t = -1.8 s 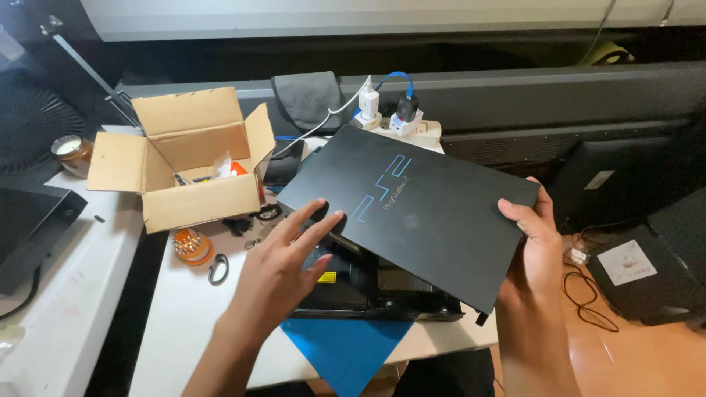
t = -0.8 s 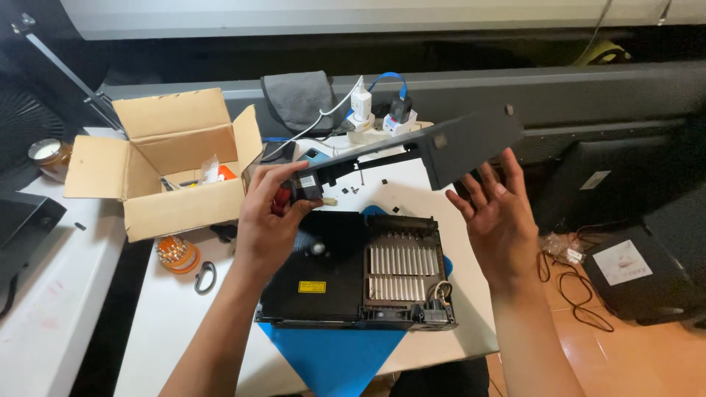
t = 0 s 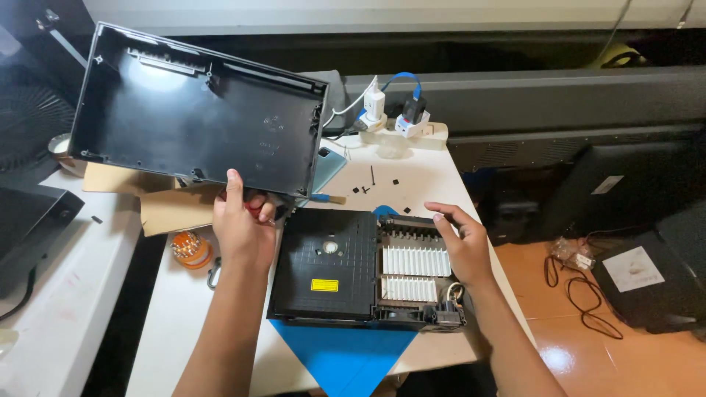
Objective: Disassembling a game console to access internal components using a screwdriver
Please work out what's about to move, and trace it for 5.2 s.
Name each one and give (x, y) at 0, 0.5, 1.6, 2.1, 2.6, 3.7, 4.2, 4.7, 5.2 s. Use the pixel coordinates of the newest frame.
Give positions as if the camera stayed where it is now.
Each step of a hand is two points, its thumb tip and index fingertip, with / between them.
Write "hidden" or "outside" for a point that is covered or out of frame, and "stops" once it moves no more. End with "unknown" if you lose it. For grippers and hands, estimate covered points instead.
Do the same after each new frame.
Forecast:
black PS2 top cover: (201, 112) (198, 140) (216, 155) stops
PS2 console body: (368, 269) (368, 269) (368, 269) (368, 269) (368, 269) (368, 269) (371, 267) (375, 277) (397, 275)
black disc drive lid with yellow label: (325, 262) (325, 262) (325, 262) (325, 262) (325, 262) (328, 261) (328, 261) (331, 265) (370, 233)
black controller port module: (410, 223) (410, 223) (410, 223) (410, 223) (416, 222) (417, 224) (415, 223) (429, 236) (467, 265)
red-handled screwdriver: (253, 210) (257, 212) (237, 198) (234, 208) (269, 227) (250, 266) (267, 292) (264, 286) (303, 214)
left hand: (229, 169)/(237, 185) (229, 169)/(233, 191) (258, 167)/(237, 193) (257, 177)/(236, 202) (299, 228)/(288, 220) (273, 253)/(275, 250) (293, 283)/(283, 266) (295, 278)/(284, 264) (334, 224)/(332, 213)
right hand: (435, 216)/(426, 203) (432, 219)/(418, 212) (432, 220)/(418, 214) (432, 220)/(419, 215) (436, 236)/(434, 211) (435, 230)/(433, 206) (428, 231)/(426, 220) (434, 247)/(439, 232) (468, 278)/(479, 269)

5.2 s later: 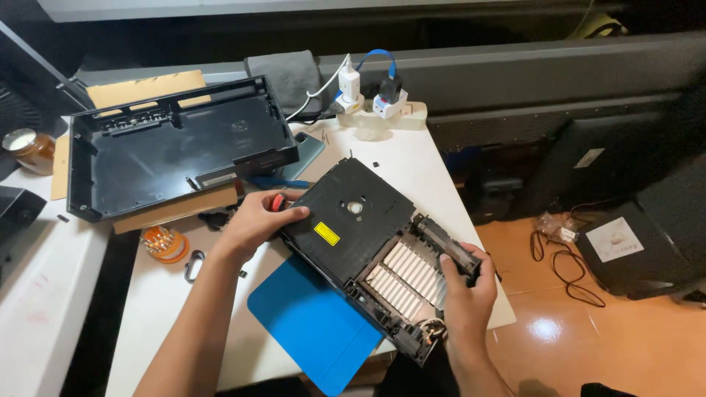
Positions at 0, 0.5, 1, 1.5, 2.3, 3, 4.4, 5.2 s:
PS2 console body: (377, 259) (370, 259) (366, 261) (367, 258) (340, 253) (327, 257) (346, 255) (355, 246)
black disc drive lid with yellow label: (347, 218) (344, 219) (332, 218) (335, 215) (349, 207) (349, 207) (373, 205) (386, 216)
black controller port module: (447, 245) (436, 241) (411, 317) stops
red-handled screwdriver: (278, 203) (264, 219) (300, 286) (304, 268) hidden hidden (244, 246) (257, 216)
left hand: (309, 211)/(309, 200) (286, 210)/(282, 208) (323, 268)/(303, 256) (322, 245)/(321, 249) (306, 208)/(310, 221) (306, 202)/(303, 187) (284, 256)/(275, 230) (282, 231)/(277, 212)
right hand: (447, 258)/(458, 248) (435, 244)/(434, 221) (333, 235)/(330, 197) (325, 239)/(318, 203) (350, 230)/(348, 204) (346, 219)/(341, 209) (418, 193)/(417, 183) (432, 220)/(437, 207)

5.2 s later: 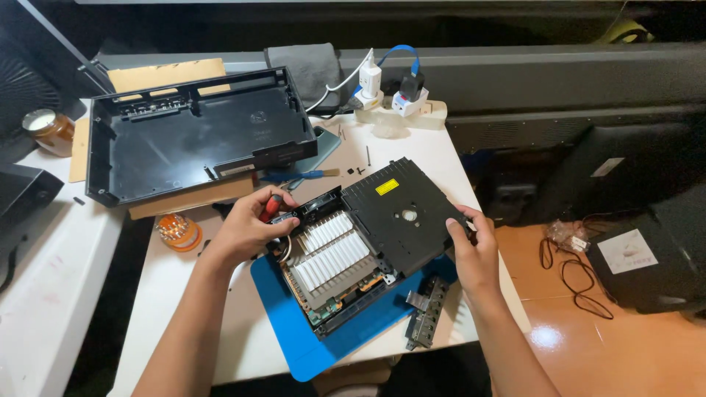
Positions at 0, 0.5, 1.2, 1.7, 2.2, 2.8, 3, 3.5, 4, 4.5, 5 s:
PS2 console body: (370, 243) (370, 244) (358, 244) (361, 244) (355, 252) (352, 256) (353, 255) stops
black disc drive lid with yellow label: (403, 214) (404, 215) (397, 225) (398, 227) (394, 238) stops
red-handled screwdriver: (271, 207) (258, 224) (253, 206) (252, 211) (243, 211) (322, 226) (322, 226) (318, 231) (328, 254) (340, 272) (352, 293)
left hand: (295, 224)/(292, 204) (293, 214)/(271, 216) (277, 197)/(268, 198) (271, 196)/(270, 200) (265, 202)/(261, 204) (332, 229)/(339, 208) (334, 225)/(338, 208) (336, 227)/(343, 216) (356, 280)/(355, 230) (381, 295)/(382, 266) (383, 295)/(371, 276)
right hand: (449, 220)/(454, 208) (436, 207)/(438, 195) (431, 230)/(441, 211) (431, 210)/(428, 186) (428, 223)/(427, 198) (395, 220)/(388, 183) (377, 213)/(372, 188) (390, 172)/(384, 176) (400, 167)/(390, 171) (416, 160)/(401, 167) (424, 159)/(410, 169)

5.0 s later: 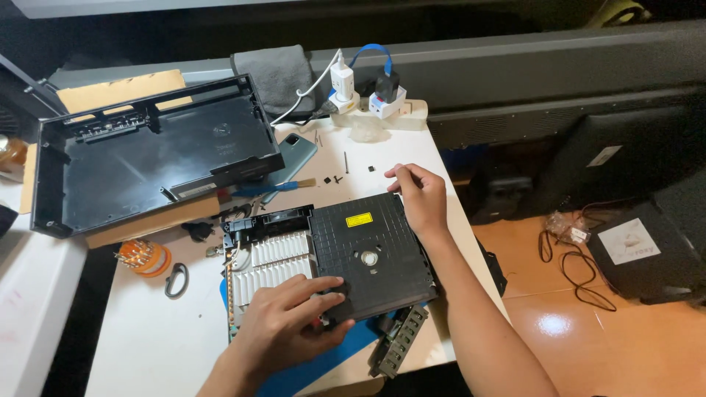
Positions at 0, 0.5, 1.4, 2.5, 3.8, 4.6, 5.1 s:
red-handled screwdriver: (318, 323) hidden hidden hidden hidden hidden (341, 329)
left hand: (351, 323)/(338, 303) (350, 316)/(340, 297) (350, 320)/(333, 303) (349, 317)/(337, 305) (393, 307)/(391, 282) (364, 316)/(355, 289) (366, 313)/(360, 299)

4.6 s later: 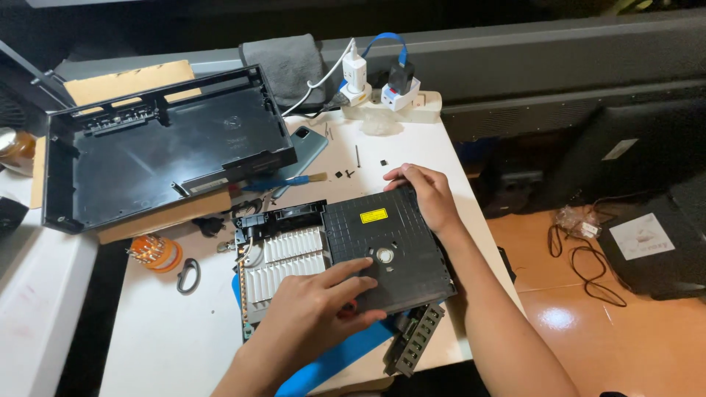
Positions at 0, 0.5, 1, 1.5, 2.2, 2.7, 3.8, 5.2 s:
black disc drive lid with yellow label: (386, 250) (385, 249) (385, 248) (386, 252) (384, 243) (379, 237) (385, 255) (388, 258)
red-handled screwdriver: hidden (358, 329) (353, 324) (352, 327) (340, 323) (333, 317) (347, 340) hidden
left hand: (380, 315)/(370, 288) (383, 312)/(377, 299) (383, 317)/(374, 300) (383, 317)/(376, 303) (378, 308)/(367, 290) (371, 290)/(362, 282) (378, 333)/(369, 297) (368, 325)/(352, 301)
right hand: (406, 165)/(386, 180) (400, 167)/(390, 180) (410, 164)/(394, 176) (400, 173)/(390, 178) (417, 162)/(399, 169) (404, 176)/(394, 174) (390, 189)/(380, 186) (400, 175)/(386, 182)

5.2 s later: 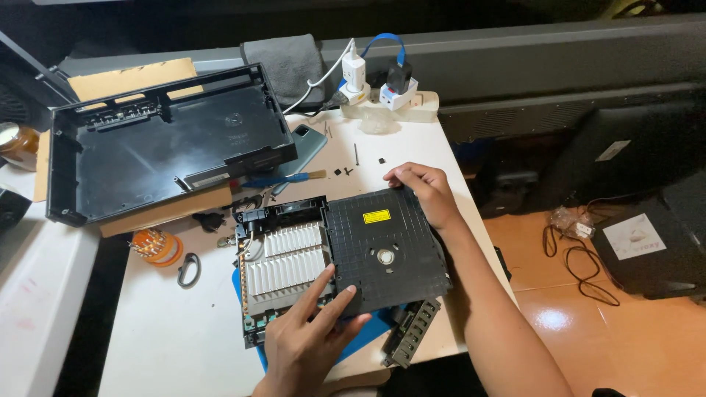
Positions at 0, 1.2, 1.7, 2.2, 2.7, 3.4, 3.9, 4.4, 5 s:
black disc drive lid with yellow label: (386, 253) (359, 129) (386, 134) (355, 169) (203, 131) (193, 142) stops
black controller port module: (411, 332) (411, 332) (411, 332) (411, 332) (411, 332) (405, 344) (401, 344) (360, 278) (312, 279)
red-handled screwdriver: hidden (309, 193) (354, 216) (299, 202) (190, 185) (205, 211) (299, 312) (314, 310) (271, 308)
left hand: (366, 317)/(351, 293) (330, 160)/(331, 157) (373, 196)/(375, 183) (334, 194)/(332, 182) (210, 154)/(217, 180) (229, 182)/(243, 196) (342, 329)/(351, 292) (348, 314)/(350, 286) (296, 313)/(308, 289)
right hand: (398, 172)/(385, 179) (455, 148)/(423, 137) (438, 157)/(438, 149) (413, 168)/(410, 147) (387, 189)/(375, 177) (403, 361)/(380, 348) (396, 364)/(401, 332) (379, 269)/(376, 248) (372, 279)/(358, 268)

